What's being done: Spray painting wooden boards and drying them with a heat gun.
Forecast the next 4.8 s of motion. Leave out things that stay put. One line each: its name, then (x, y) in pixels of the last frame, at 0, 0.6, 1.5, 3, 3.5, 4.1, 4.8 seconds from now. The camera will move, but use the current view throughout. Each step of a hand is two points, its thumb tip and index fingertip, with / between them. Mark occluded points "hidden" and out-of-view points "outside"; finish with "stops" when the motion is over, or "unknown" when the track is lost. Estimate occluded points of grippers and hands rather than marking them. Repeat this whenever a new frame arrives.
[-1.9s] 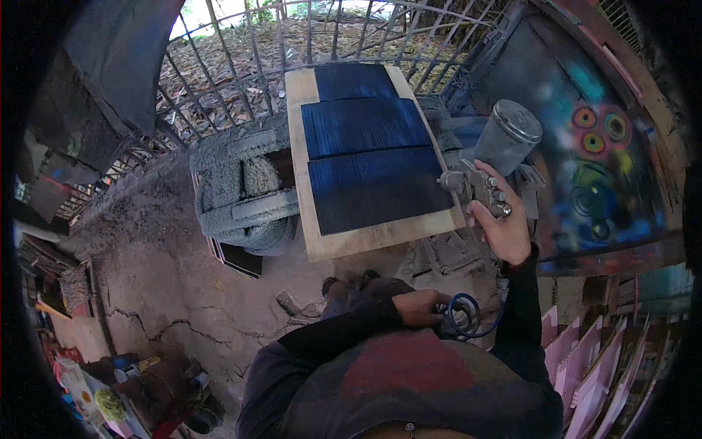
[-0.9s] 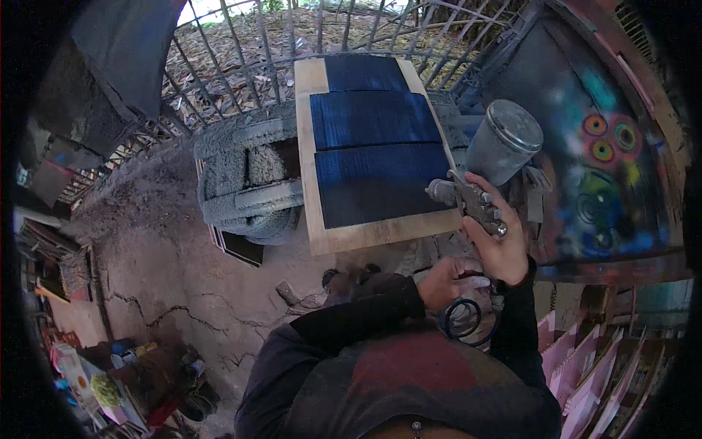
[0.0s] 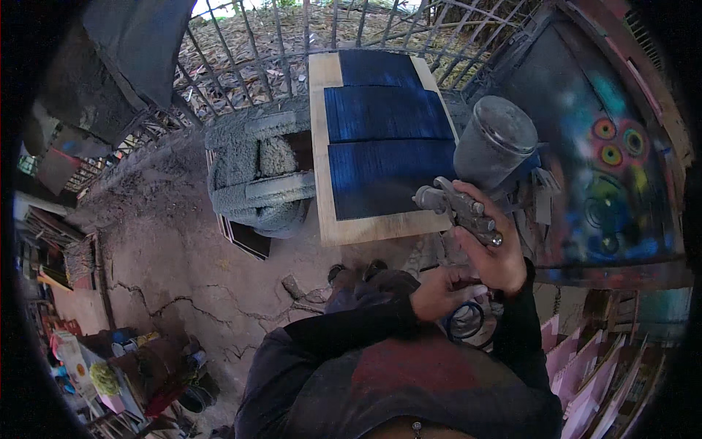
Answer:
metal spray gun with paint cup: (466, 191) (539, 208) (474, 210) (563, 235) (512, 221) (461, 220) (552, 226)
blue coiled air hose: (466, 322) (487, 330) (474, 327) (494, 333) (474, 331) (493, 335) (509, 339)
left hand: (477, 294)/(488, 283) (519, 298)/(518, 293) (485, 305)/(494, 292) (551, 263)/(569, 251) (507, 260)/(519, 240) (461, 278)/(471, 252) (536, 311)/(536, 304)
right hand: (463, 235)/(459, 189) (524, 235)/(535, 197) (470, 248)/(468, 203) (537, 272)/(550, 249) (495, 275)/(501, 242) (459, 296)/(465, 254) (542, 254)/(548, 220)

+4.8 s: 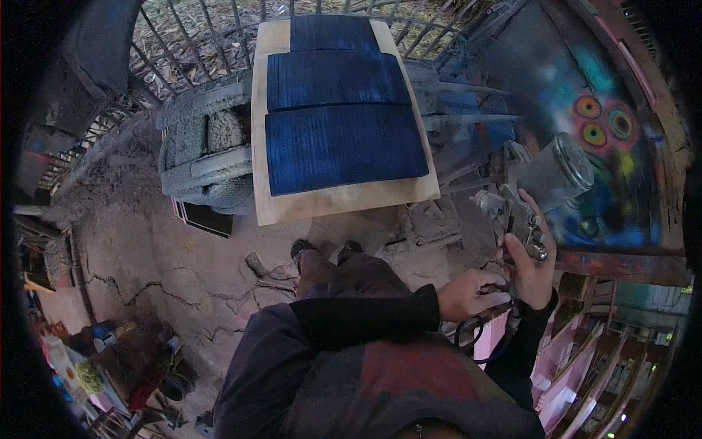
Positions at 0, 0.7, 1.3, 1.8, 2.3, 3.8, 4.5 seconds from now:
metal spray gun with paint cup: (522, 205) (490, 189) (388, 178) (451, 160) (514, 134) (421, 44) (335, 12)
blue coiled air hose: (469, 333) (463, 325) (423, 320) (431, 318) (461, 282) (382, 224) (340, 205)
left hand: (502, 302)/(502, 294) (488, 295)/(490, 292) (438, 291)/(445, 279) (440, 290)/(446, 273) (376, 274)/(375, 266) (269, 265)/(267, 260) (266, 268)/(264, 263)
right hand: (509, 239)/(518, 199) (482, 228)/(485, 181) (392, 229)/(376, 170) (442, 202)/(440, 151) (499, 163)/(505, 124) (403, 69)/(407, 32) (321, 39)/(322, 5)

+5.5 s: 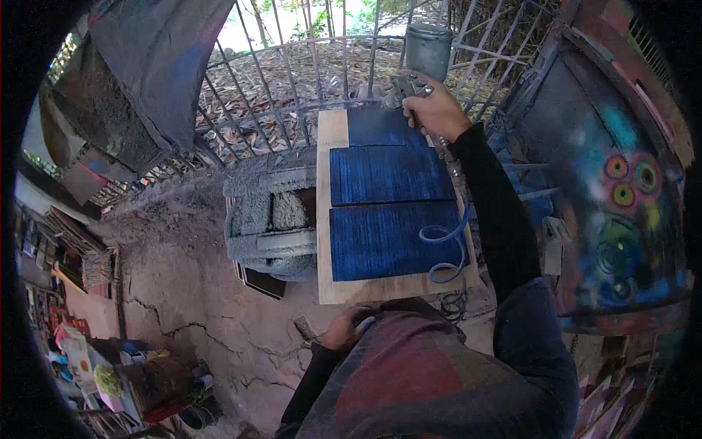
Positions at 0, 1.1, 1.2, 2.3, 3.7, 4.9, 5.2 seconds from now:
metal spray gun with paint cup: (418, 80) (418, 63) (419, 63) (572, 195) (559, 225) hidden hidden
plywood board with three blue panels: (391, 202) (391, 202) (391, 202) (391, 202) (381, 201) (352, 202) (293, 254)
blue coiled air hose: (444, 252) (448, 238) (449, 238) (544, 301) hidden hidden hidden
left hand: (377, 319)/(376, 303) (463, 308)/(459, 271) (464, 308)/(460, 271) (496, 328)/(506, 308) (309, 264)/(313, 275) (295, 303)/(308, 292) (286, 384)/(294, 362)
right hand: (409, 103)/(410, 76) (407, 77)/(408, 60) (409, 77)/(410, 60) (570, 217)/(569, 196) (539, 217)/(535, 217) (458, 162)/(429, 173) (381, 170)/(354, 194)

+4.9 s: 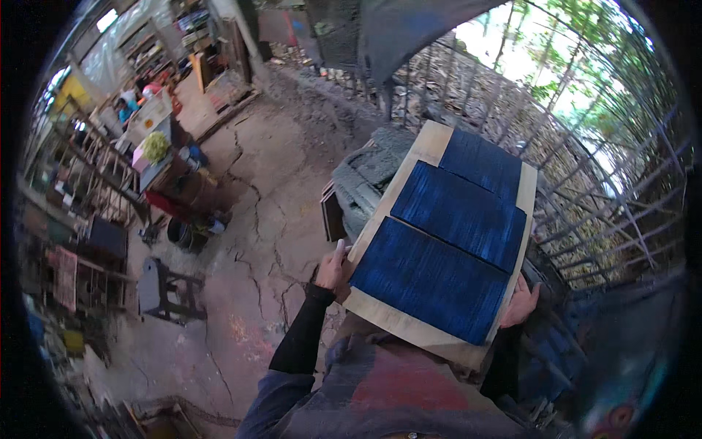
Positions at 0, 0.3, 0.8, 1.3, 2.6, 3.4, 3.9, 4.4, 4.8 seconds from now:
plywood board with three blue panels: (448, 232) (371, 218) (219, 251) (159, 274) (106, 326) (104, 334) (119, 353) (141, 366) (143, 369)
left hand: (339, 242)/(355, 248) (268, 276)/(290, 273) (184, 338)/(198, 326) (162, 347)/(170, 335) (118, 367)/(122, 360) (116, 357)/(121, 353) (138, 383)/(141, 378) (165, 398)/(169, 391) (169, 401)/(174, 395)
right hand: (540, 282)/(514, 268) (487, 227)/(454, 225) (285, 190)/(271, 207) (174, 203)/(174, 222) (98, 281)/(105, 292) (93, 294)/(99, 302) (108, 314)/(113, 321) (129, 330)/(135, 335) (132, 336)/(137, 341)

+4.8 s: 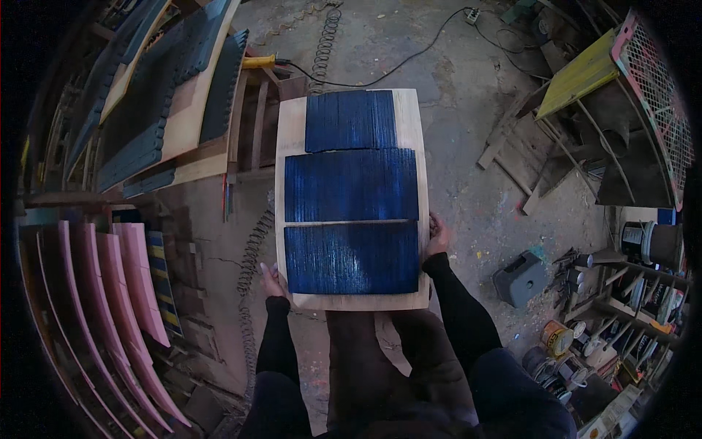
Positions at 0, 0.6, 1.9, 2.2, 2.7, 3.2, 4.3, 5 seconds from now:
plywood board with three blue panels: (351, 198) (357, 186) (360, 176) (360, 176) (360, 176) (360, 176) (360, 176) (363, 171)
left hand: (259, 265)/(278, 263) (265, 254)/(283, 250) (427, 306)/(422, 307) (411, 323)/(404, 319) (436, 298)/(437, 297) (454, 240)/(458, 241) (469, 58)/(476, 64) (414, 92)/(418, 92)
right hand: (441, 220)/(428, 209) (444, 200)/(430, 189) (529, 349)/(528, 354) (540, 268)/(543, 267) (524, 124)/(525, 125) (441, 43)/(444, 47) (261, 71)/(250, 69) (247, 80)/(244, 80)

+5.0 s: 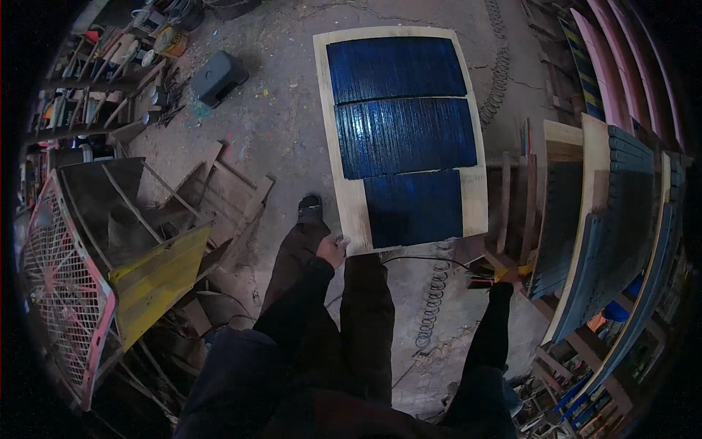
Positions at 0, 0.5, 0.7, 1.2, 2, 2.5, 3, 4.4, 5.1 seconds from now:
plywood board with three blue panels: (404, 135) (405, 138) (406, 139) (408, 139) (408, 139) (408, 139) (408, 139) (412, 137) (427, 146)
yellow heat gun: (516, 271) (516, 288) (499, 308) (509, 348) (505, 340) (515, 371) (476, 388) (452, 384) (505, 425)
left hand: (348, 240)/(343, 241) (343, 237)/(340, 238) (344, 235)/(340, 238) (329, 293)/(323, 292) (279, 309)/(277, 313) (282, 304)/(280, 306) (428, 354)/(430, 328) (413, 398)/(419, 379) (446, 408)/(453, 374)
right hand: (514, 263)/(516, 265) (485, 299)/(493, 297) (469, 325)/(478, 318) (475, 332)/(485, 322) (473, 307)/(484, 302) (479, 319)/(489, 307) (438, 352)/(451, 337) (451, 238)/(455, 221) (434, 410)/(441, 384)

